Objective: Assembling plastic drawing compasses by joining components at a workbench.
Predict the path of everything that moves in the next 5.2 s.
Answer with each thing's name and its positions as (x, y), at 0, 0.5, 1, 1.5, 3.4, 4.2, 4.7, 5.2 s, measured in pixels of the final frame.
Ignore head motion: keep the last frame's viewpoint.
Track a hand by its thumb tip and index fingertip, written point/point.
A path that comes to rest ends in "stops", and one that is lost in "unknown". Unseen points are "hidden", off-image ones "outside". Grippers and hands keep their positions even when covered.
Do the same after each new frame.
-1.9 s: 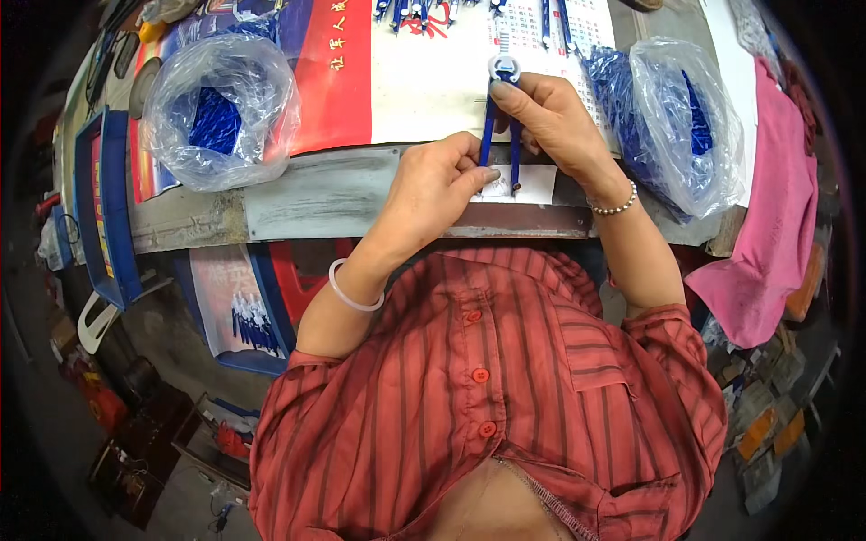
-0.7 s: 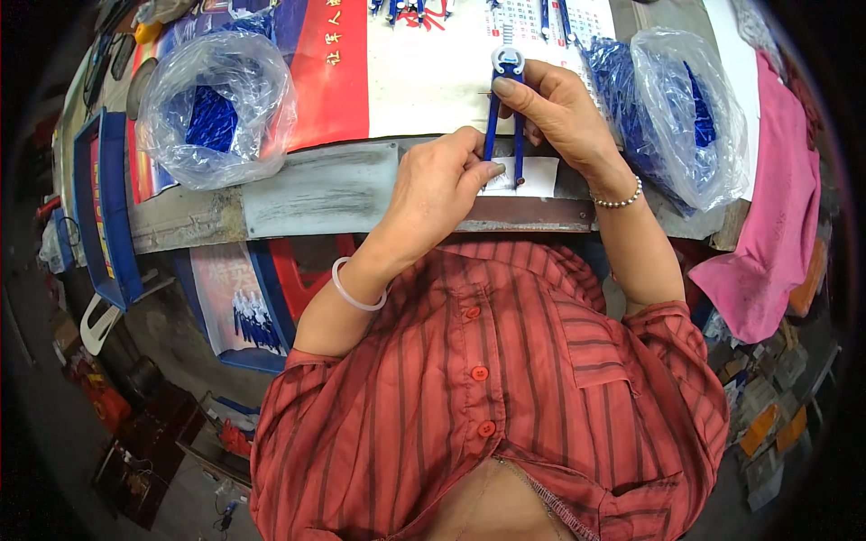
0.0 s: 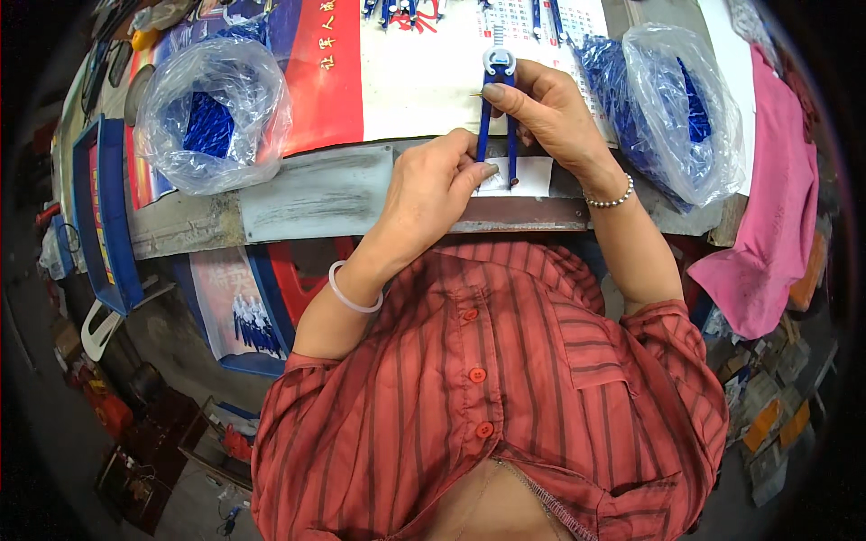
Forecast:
blue drawing compass: (498, 114) (497, 112) (496, 111) (503, 135) hidden hidden hidden hidden
blue drawing compass: (547, 16) (547, 16) (547, 16) (547, 16) (547, 16) outside (503, 217) (488, 206)

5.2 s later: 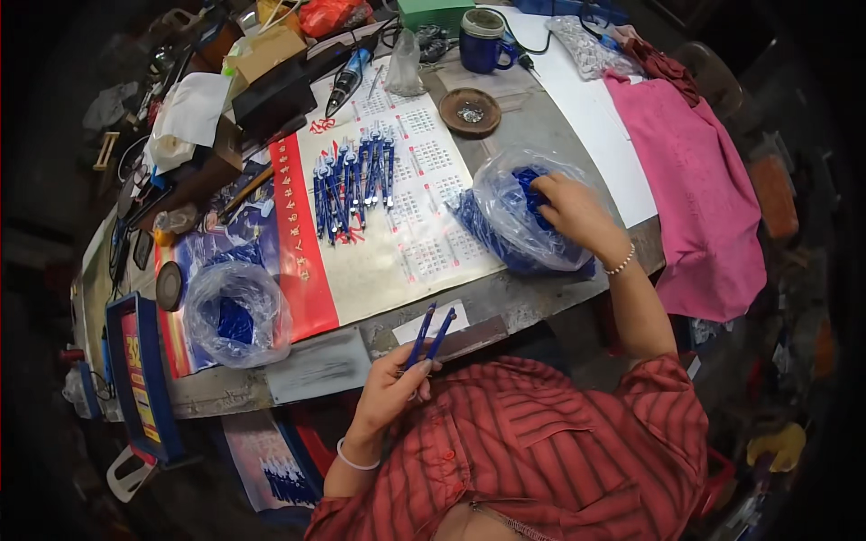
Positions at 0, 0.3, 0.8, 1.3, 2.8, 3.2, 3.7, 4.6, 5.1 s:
blue drawing compass: (425, 349) (432, 354) (430, 358) (426, 355) (408, 348) (404, 350) (405, 346) (352, 386) (348, 388)
small blue plastic strip: hidden hidden hidden (545, 175) (437, 313) (413, 338) hidden hidden hidden
left hand: (426, 366)/(435, 352) (431, 369)/(439, 351) (430, 372)/(439, 360) (431, 368)/(440, 352) (395, 349)/(419, 334) (385, 349)/(418, 334) (420, 358)/(423, 341) (346, 390)/(365, 393) (345, 393)/(354, 386)
right hand: (546, 203)/(543, 190) (541, 200)/(544, 189) (539, 199)/(541, 191) (547, 182)/(541, 174) (436, 302)/(428, 300) (420, 330)/(412, 323) (418, 331)/(419, 300) (263, 319)/(259, 312) (254, 321)/(248, 314)

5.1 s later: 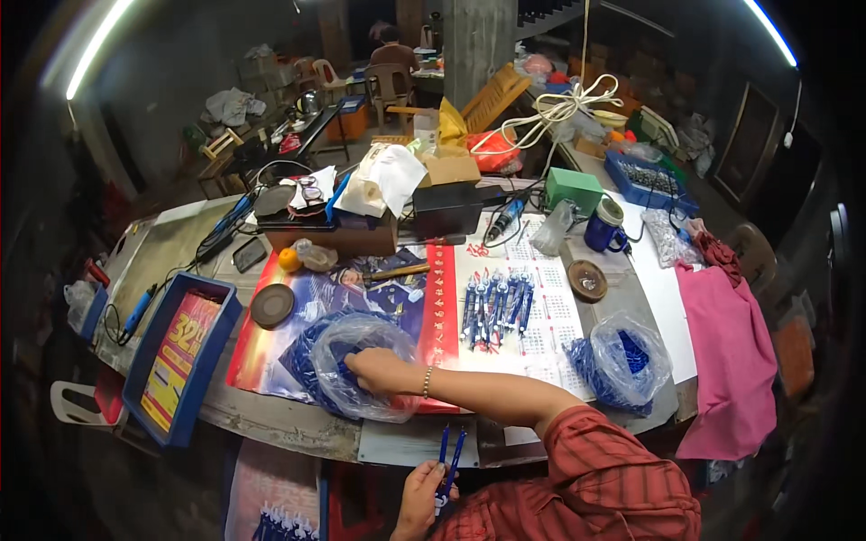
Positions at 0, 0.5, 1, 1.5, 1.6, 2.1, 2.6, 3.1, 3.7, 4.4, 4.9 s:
blue drawing compass: (448, 463) (456, 467) (457, 444) (498, 432) (502, 430) (503, 433) (502, 429) (502, 430) (505, 432) (505, 440) (524, 435)
small blue plastic strip: hidden hidden (471, 381) (516, 414) (518, 415) (511, 425) (507, 432) (529, 419) (531, 419) (511, 435) hidden
left hand: (442, 466)/(448, 464) (447, 472)/(455, 476) (449, 448)/(457, 453) (493, 438)/(497, 438) (496, 438)/(500, 438) (502, 440)/(506, 435) (501, 438)/(502, 433) (497, 441)/(501, 436) (502, 441)/(503, 437) (507, 446)/(507, 439) (513, 446)/(517, 445)
right hand: (365, 378)/(360, 370) (366, 373)/(354, 364) (487, 375)/(480, 371) (529, 393)/(527, 398) (529, 396)/(527, 401) (513, 414)/(515, 416) (519, 442)/(511, 423) (524, 428)/(526, 421) (533, 408)/(528, 409) (514, 426)/(510, 423) (521, 428)/(519, 421)

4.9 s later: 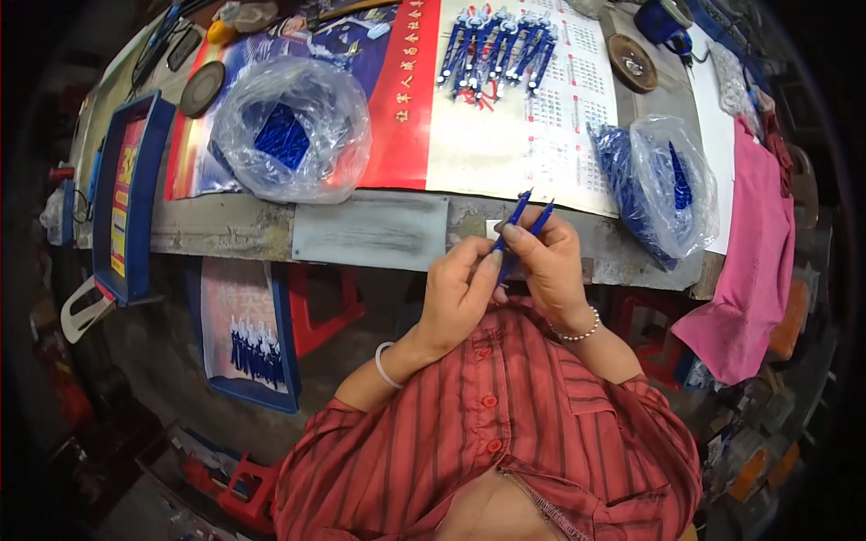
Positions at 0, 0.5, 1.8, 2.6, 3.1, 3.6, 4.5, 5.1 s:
blue drawing compass: (511, 243) (519, 245) (528, 247) (528, 242) (530, 244) (530, 243) (520, 232) (525, 242)
small blue plastic strip: hidden hidden hidden (659, 215) (559, 248) (548, 243) (542, 254) (534, 242)
left hand: (493, 257)/(499, 256) (505, 262)/(509, 270) (529, 253)/(528, 249) (532, 253)/(532, 238) (514, 239)/(530, 237) (528, 249)/(533, 237) (521, 244)/(523, 231) (505, 234)/(528, 234)
right hand: (507, 232)/(507, 220) (510, 231)/(509, 241) (673, 188)/(677, 178) (665, 202)/(658, 194) (574, 217)/(565, 230) (559, 224)/(556, 232) (548, 262)/(546, 247) (549, 231)/(548, 230)

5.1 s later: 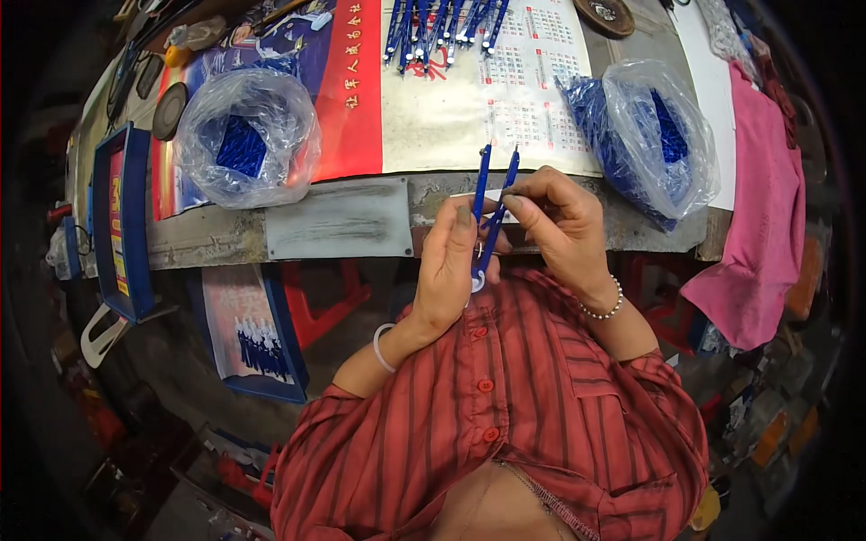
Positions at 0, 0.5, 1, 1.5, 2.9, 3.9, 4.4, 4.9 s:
blue drawing compass: (487, 216) (488, 217) (487, 216) (457, 250) (376, 254) (455, 228) (471, 227) (476, 238)
small blue plastic strip: hidden hidden hidden hidden hidden (527, 192) (522, 196) (478, 247)
left hand: (460, 211)/(493, 206) (461, 212)/(495, 205) (497, 231)/(499, 216) (446, 234)/(483, 248) (367, 247)/(373, 257) (445, 235)/(456, 234) (462, 238)/(469, 229) (470, 254)/(476, 233)
right hand: (513, 201)/(513, 200) (522, 201)/(521, 201) (508, 202)/(522, 160) (466, 191)/(465, 193) (253, 147)/(252, 142) (525, 192)/(505, 175) (523, 185)/(513, 174) (502, 246)/(491, 238)

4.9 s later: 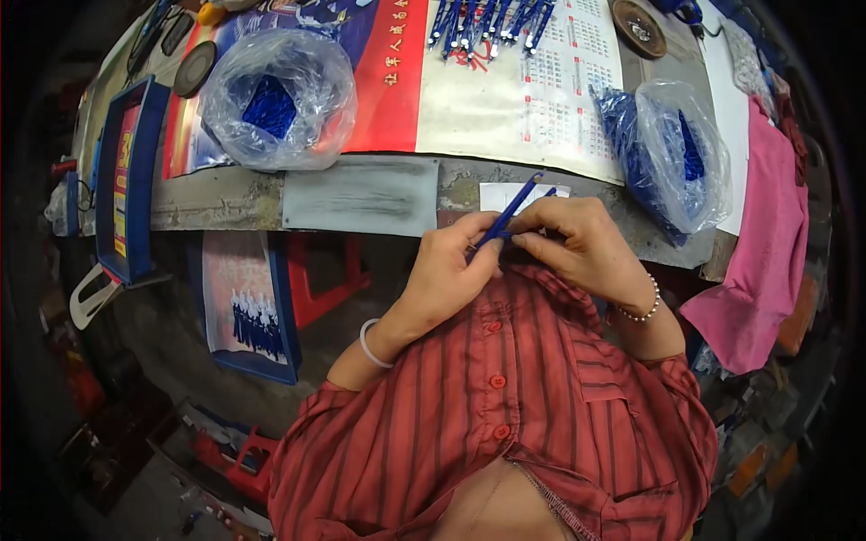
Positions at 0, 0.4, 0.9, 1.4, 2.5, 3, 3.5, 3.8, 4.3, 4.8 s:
blue drawing compass: (503, 227) (495, 238) (512, 216) (516, 235) (522, 212) (517, 216) (510, 218) (507, 230) (522, 229) (527, 208)
left hand: (495, 243)/(501, 224) (497, 249)/(499, 224) (495, 232)/(504, 221) (499, 238)/(508, 247) (502, 225)/(508, 240) (499, 229)/(504, 245) (493, 223)/(498, 244) (503, 225)/(509, 220) (519, 245)/(526, 199) (507, 238)/(513, 187)
right hand: (530, 237)/(520, 228) (517, 237)/(516, 216) (532, 204)/(562, 153) (515, 193)/(526, 219) (508, 203)/(504, 208) (518, 178)/(519, 188) (528, 198)/(527, 211) (533, 192)/(527, 201) (550, 191)/(552, 204) (524, 202)/(534, 198)

